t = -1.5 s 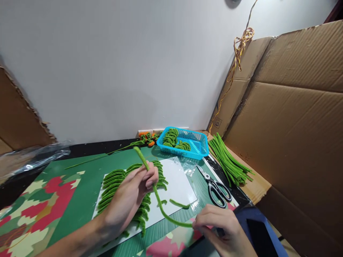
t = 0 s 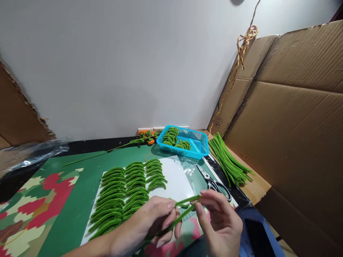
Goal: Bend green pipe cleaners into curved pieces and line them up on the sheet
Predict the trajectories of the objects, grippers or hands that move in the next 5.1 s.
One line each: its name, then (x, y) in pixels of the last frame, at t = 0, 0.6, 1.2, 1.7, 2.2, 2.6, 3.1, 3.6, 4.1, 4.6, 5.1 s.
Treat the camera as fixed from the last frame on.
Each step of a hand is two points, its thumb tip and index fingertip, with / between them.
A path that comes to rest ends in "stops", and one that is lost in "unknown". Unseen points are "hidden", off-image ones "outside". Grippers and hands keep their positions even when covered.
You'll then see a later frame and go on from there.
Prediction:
green pipe cleaner: (173, 218) (182, 216) (182, 216) (181, 218) (180, 221) (180, 219) (176, 225) (189, 219) (188, 219) (191, 223) (194, 220)
left hand: (179, 200)/(165, 228) (180, 210)/(170, 242) (179, 211)/(172, 248) (182, 214)/outside unknown
right hand: (197, 203)/(200, 194) (188, 205)/(186, 209) (202, 204)/(200, 200) (195, 207)/(191, 206) (192, 207)/(190, 207) (191, 205)/(188, 210) (193, 200)/(190, 205) (212, 193)/(207, 196) (212, 195)/(208, 199) (213, 194)/(208, 199) (217, 195)/(213, 200)

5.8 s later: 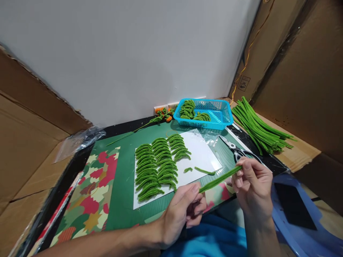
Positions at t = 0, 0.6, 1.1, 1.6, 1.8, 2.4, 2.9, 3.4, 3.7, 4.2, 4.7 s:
green pipe cleaner: (215, 182) (219, 181) (219, 181) (218, 180) (218, 180) (219, 180) (221, 180) (219, 178) (216, 177) (217, 175) (214, 175)
left hand: (200, 183)/(196, 201) (202, 184)/(200, 206) (201, 182)/(197, 202) (204, 184)/(197, 202) (203, 185)/(195, 202) (204, 186)/(196, 203) (205, 185)/(197, 204) (210, 189)/(209, 205) (206, 185)/(211, 203) (204, 182)/(207, 191) (207, 185)/(204, 197)
right hand: (245, 162)/(239, 165) (246, 162)/(240, 164) (247, 161)/(242, 163) (245, 160)/(238, 161) (245, 160)/(240, 161) (246, 159)/(240, 161) (246, 158)/(241, 161) (244, 157)/(240, 161) (234, 159)/(229, 165) (210, 178)/(209, 175) (204, 187)/(206, 174)

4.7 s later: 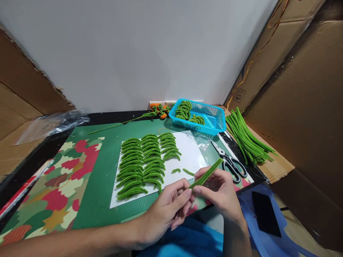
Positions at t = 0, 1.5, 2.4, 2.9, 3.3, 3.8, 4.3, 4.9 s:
green pipe cleaner: (203, 179) (201, 178) (205, 187) (203, 186) (203, 184) (198, 186) (195, 180) (195, 183)
left hand: (195, 189)/(189, 201) (193, 185)/(194, 201) (195, 191)/(192, 210) (194, 190)/(194, 207) (195, 189)/(194, 205) (191, 190)/(191, 206) (191, 190)/(190, 203) (192, 195)/(193, 202)
right hand: (191, 191)/(195, 178) (209, 171)/(198, 174) (195, 191)/(194, 190) (195, 184)/(197, 175) (198, 180)/(199, 180) (202, 175)/(200, 177) (217, 165)/(200, 165) (209, 172)/(195, 172)

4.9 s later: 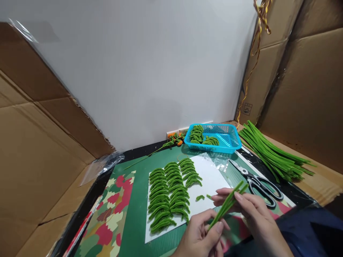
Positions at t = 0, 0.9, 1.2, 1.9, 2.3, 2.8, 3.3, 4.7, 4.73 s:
green pipe cleaner: (224, 207) (230, 200) (228, 199) (228, 200) (230, 202) (234, 208) (233, 210) (225, 205) (225, 205)
left hand: (223, 220)/(227, 231) (219, 211)/(224, 227) (220, 210)/(226, 228) (221, 213)/(224, 233) (217, 209)/(223, 219) (217, 205)/(230, 207) (216, 203)/(222, 209) (216, 200)/(213, 206) (216, 199)/(213, 206)
right hand: (235, 193)/(221, 194) (228, 195)/(228, 197) (223, 197)/(222, 192) (225, 195)/(226, 193) (225, 198)/(227, 200) (223, 204)/(227, 212) (222, 206)/(226, 215) (228, 207)/(226, 214) (227, 208)/(225, 214)

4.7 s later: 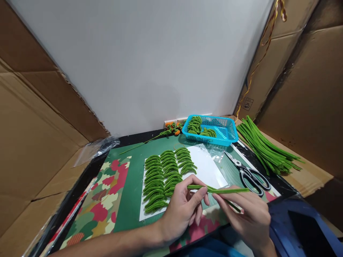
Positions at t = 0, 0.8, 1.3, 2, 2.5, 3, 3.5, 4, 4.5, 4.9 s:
green pipe cleaner: (217, 191) (213, 194) (214, 196) (211, 200) (212, 188) (210, 186) (211, 189) (212, 194) (211, 191) (210, 185)
left hand: (209, 186)/(205, 192) (216, 194)/(210, 198) (220, 197)/(211, 199) (218, 201)/(211, 206) (217, 191)/(209, 192) (215, 188)/(208, 188) (214, 191)/(209, 195) (206, 196)/(211, 199) (202, 198)/(213, 207) (211, 185)/(208, 192)
right hand: (218, 194)/(216, 199) (218, 198)/(216, 205) (220, 200)/(216, 206) (218, 203)/(221, 215) (216, 191)/(211, 189) (215, 192)/(210, 188) (218, 195)/(212, 193) (223, 200)/(211, 197) (211, 190)/(211, 208) (214, 188)/(209, 195)

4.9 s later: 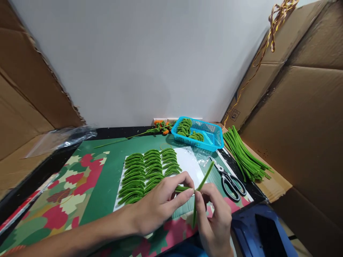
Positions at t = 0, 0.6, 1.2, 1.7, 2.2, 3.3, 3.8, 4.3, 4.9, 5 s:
green pipe cleaner: (196, 191) (198, 192) (217, 190) (205, 193) (192, 196) (196, 195) (194, 197) (196, 201) stops
left hand: (197, 191)/(193, 198) (198, 192)/(192, 192) (200, 191)/(191, 205) (191, 178)/(185, 195) (191, 186)/(189, 198) (201, 200)/(193, 212) (199, 199)/(195, 210) (199, 198)/(190, 213) (200, 204)/(196, 212) (199, 204)/(197, 210)
right hand: (198, 195)/(193, 201) (200, 192)/(197, 199) (216, 189)/(215, 187) (204, 195)/(202, 203) (191, 200)/(187, 210) (199, 192)/(199, 198) (198, 195)/(198, 186) (199, 193)/(207, 177) (200, 194)/(210, 180) (200, 194)/(207, 181)

